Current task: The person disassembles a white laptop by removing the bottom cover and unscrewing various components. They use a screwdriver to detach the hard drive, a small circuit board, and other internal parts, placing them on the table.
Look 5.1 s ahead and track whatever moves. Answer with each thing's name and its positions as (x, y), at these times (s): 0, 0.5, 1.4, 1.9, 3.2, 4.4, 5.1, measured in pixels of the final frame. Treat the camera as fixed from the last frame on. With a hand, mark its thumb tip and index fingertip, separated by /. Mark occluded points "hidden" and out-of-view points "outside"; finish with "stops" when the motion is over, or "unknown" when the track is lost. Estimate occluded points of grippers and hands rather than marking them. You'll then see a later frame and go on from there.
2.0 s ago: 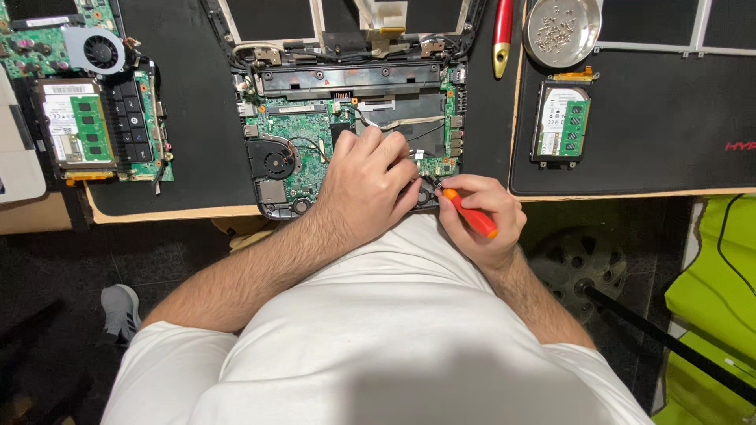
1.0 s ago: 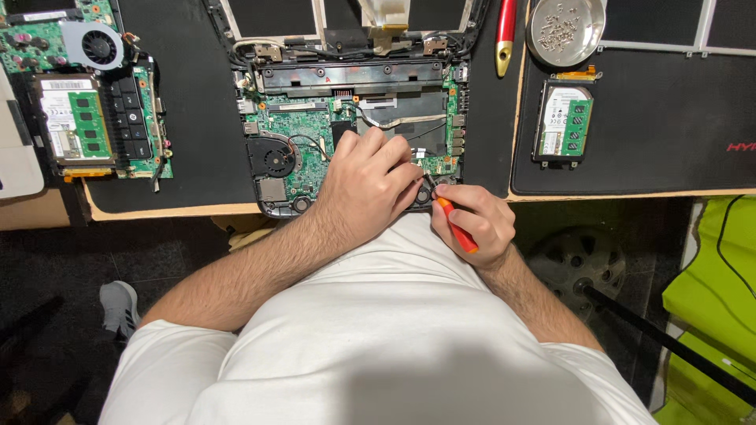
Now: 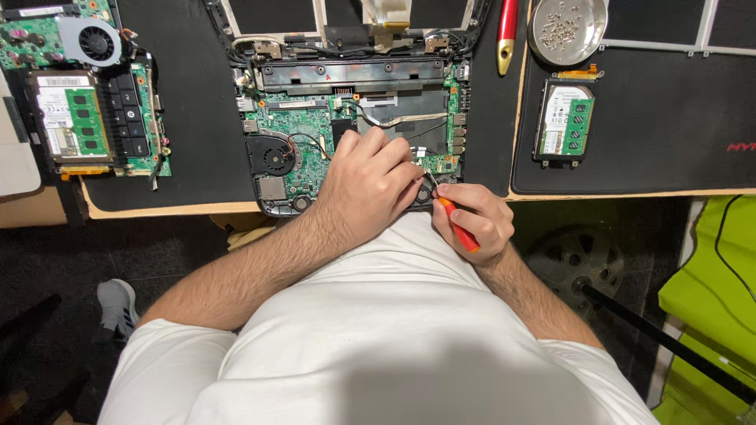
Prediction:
red and orange screwdriver: (454, 218) (452, 218) (447, 214) (454, 215) (462, 181) (443, 185) (446, 179)
left hand: (422, 173)/(413, 175) (422, 173)/(411, 176) (421, 173)/(410, 177) (421, 173)/(415, 173) (419, 200)/(416, 182) stops
right hand: (430, 200)/(449, 216) (428, 201)/(447, 216) (427, 196)/(440, 213) (429, 195)/(449, 213) (443, 182)/(491, 172) (445, 195)/(447, 174) (470, 182)/(460, 160)

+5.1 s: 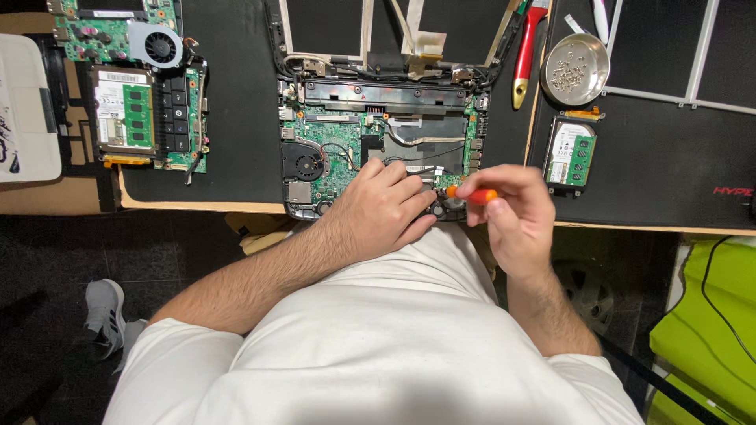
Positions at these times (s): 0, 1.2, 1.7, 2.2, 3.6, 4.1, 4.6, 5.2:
red and orange screwdriver: (469, 194) (475, 186) (468, 191) (488, 178) (535, 85) (523, 85) (531, 89) (531, 91)
right hand: (492, 198)/(482, 179) (497, 191)/(491, 155) (467, 196)/(478, 176) (523, 178)/(505, 145) (513, 85)/(552, 52) (502, 82)/(535, 61) (505, 81)/(545, 80) (502, 82)/(545, 83)

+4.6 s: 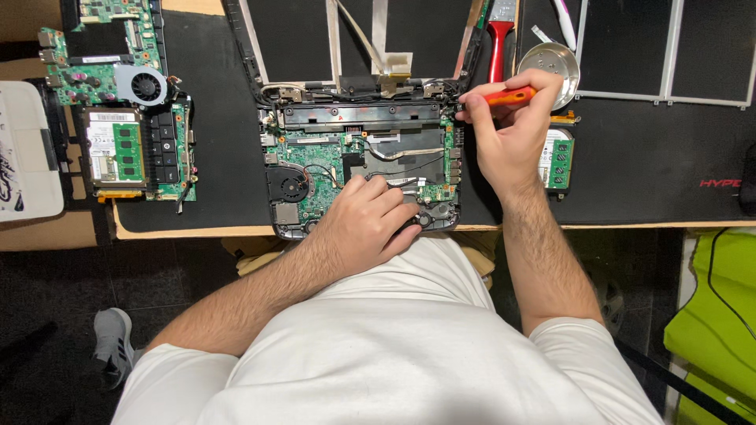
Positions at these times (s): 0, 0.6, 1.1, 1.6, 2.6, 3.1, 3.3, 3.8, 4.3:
red and orange screwdriver: (499, 99) (501, 100) (511, 95) (492, 101) (480, 87) stops
right hand: (474, 93)/(510, 89) (473, 93)/(514, 92) (485, 88)/(526, 82) (474, 92)/(500, 88) (503, 69)/(507, 59) (497, 82)/(513, 73) (514, 69)/(486, 60) (518, 71)/(504, 61) (502, 75)/(496, 68)

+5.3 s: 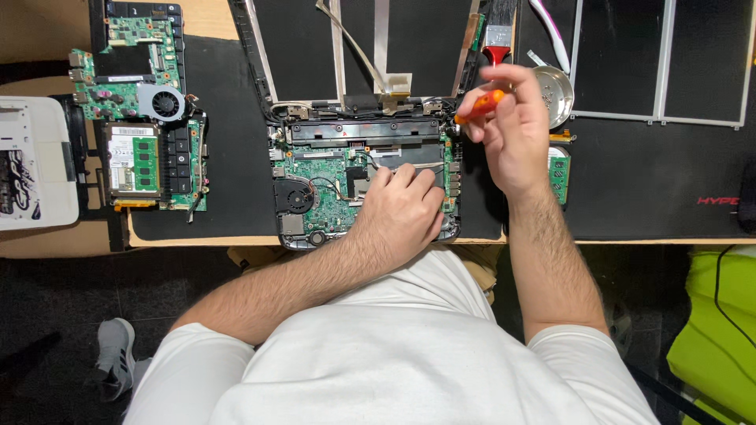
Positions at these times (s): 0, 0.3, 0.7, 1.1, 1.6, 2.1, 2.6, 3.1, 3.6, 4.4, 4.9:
red and orange screwdriver: (478, 107) (477, 102) (475, 104) (475, 106) (479, 102) (480, 100) (472, 118) (454, 128) (470, 120) (596, 86) (588, 126)
right hand: (505, 96)/(486, 79) (506, 92)/(477, 65) (492, 99)/(484, 81) (479, 104)/(493, 91) (473, 98)/(486, 87) (479, 94)/(489, 84) (468, 108)/(484, 99) (442, 127)/(458, 107) (465, 111)/(479, 101) (569, 82)/(575, 83) (563, 120)/(546, 119)

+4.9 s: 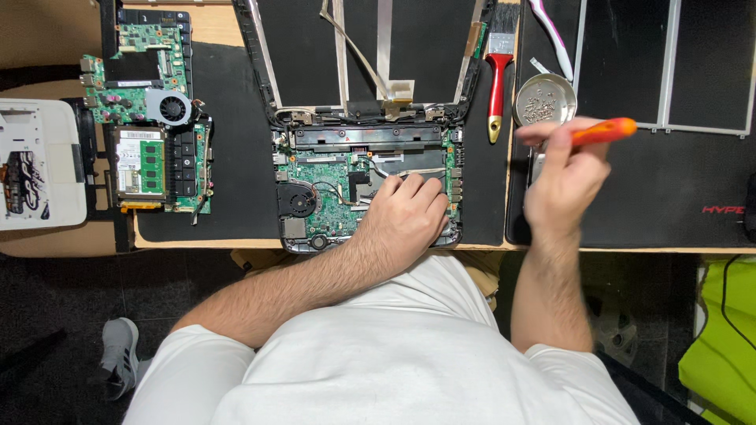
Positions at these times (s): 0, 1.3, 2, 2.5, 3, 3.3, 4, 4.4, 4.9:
red and orange screwdriver: (591, 135) (515, 180) (516, 177) (519, 187) (527, 199) (527, 229) (497, 252) (501, 243) (518, 216)
small L-shaped green circuit board: (454, 181) (454, 181) (454, 181) (455, 188) (466, 194) (459, 232) (439, 238) (441, 228) (440, 227)
left hand: (447, 213)/(434, 210) (442, 217)/(431, 211) (447, 224)/(436, 214) (449, 227)/(438, 215) (444, 232)/(439, 209) (430, 216)/(434, 197) (424, 203)/(425, 196) (419, 199)/(423, 198) (419, 198)/(421, 199)
right hand: (565, 128)/(548, 127) (499, 182)/(489, 188) (499, 181)/(489, 186) (455, 204)/(494, 201) (465, 211)/(502, 209) (451, 224)/(495, 234) (445, 226)/(479, 259) (471, 244)/(487, 255) (469, 210)/(490, 211)

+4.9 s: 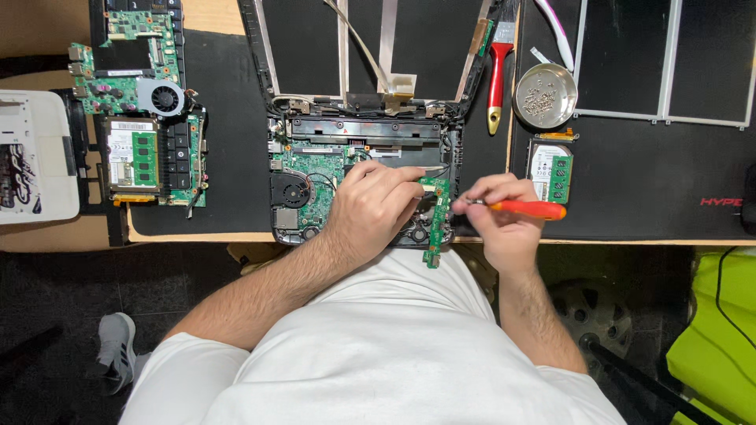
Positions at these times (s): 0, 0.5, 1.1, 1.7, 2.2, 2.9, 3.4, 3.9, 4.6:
red and orange screwdriver: (517, 208) (495, 219) (491, 222) (491, 226) (490, 225) (490, 225) (488, 228) (512, 217) (507, 201)
right hand: (468, 202)/(490, 203) (452, 206)/(477, 207) (449, 208)/(478, 211) (448, 208)/(479, 216) (449, 212)/(479, 216) (448, 216)/(477, 217) (445, 218)/(472, 222) (476, 205)/(489, 212) (450, 202)/(490, 206)

